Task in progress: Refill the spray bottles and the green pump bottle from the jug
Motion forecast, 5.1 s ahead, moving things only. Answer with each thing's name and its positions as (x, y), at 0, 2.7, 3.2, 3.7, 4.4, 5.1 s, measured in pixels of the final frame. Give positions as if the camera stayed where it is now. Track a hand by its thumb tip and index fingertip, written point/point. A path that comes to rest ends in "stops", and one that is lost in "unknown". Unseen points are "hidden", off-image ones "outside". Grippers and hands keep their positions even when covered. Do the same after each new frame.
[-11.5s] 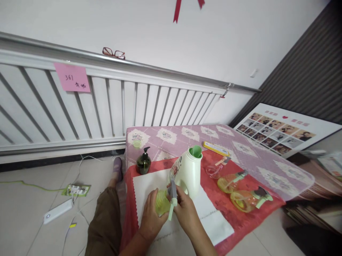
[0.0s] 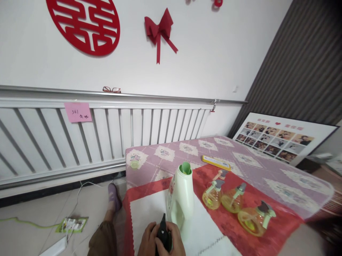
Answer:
large pale green jug: (181, 201) (181, 201) (181, 201) (181, 202) (214, 213) hidden
dark green pump bottle: hidden hidden hidden (163, 244) (161, 245) (164, 219)
black pump head: (163, 228) (212, 230) (206, 233) (208, 243) stops
right hand: (161, 238)/(160, 226) (206, 223)/(212, 227) (203, 230)/(206, 225) (182, 217)/(183, 214) (231, 218)/(235, 231) unknown

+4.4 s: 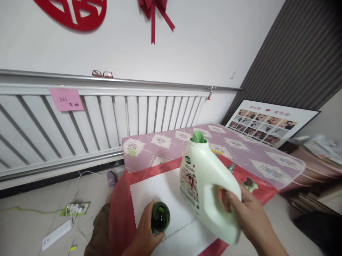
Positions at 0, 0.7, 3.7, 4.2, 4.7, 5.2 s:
large pale green jug: (207, 188) hidden (218, 205) (216, 205) (217, 206) hidden
dark green pump bottle: (160, 218) (162, 197) stops
left hand: (157, 234)/(152, 203) (163, 208)/(155, 185) stops

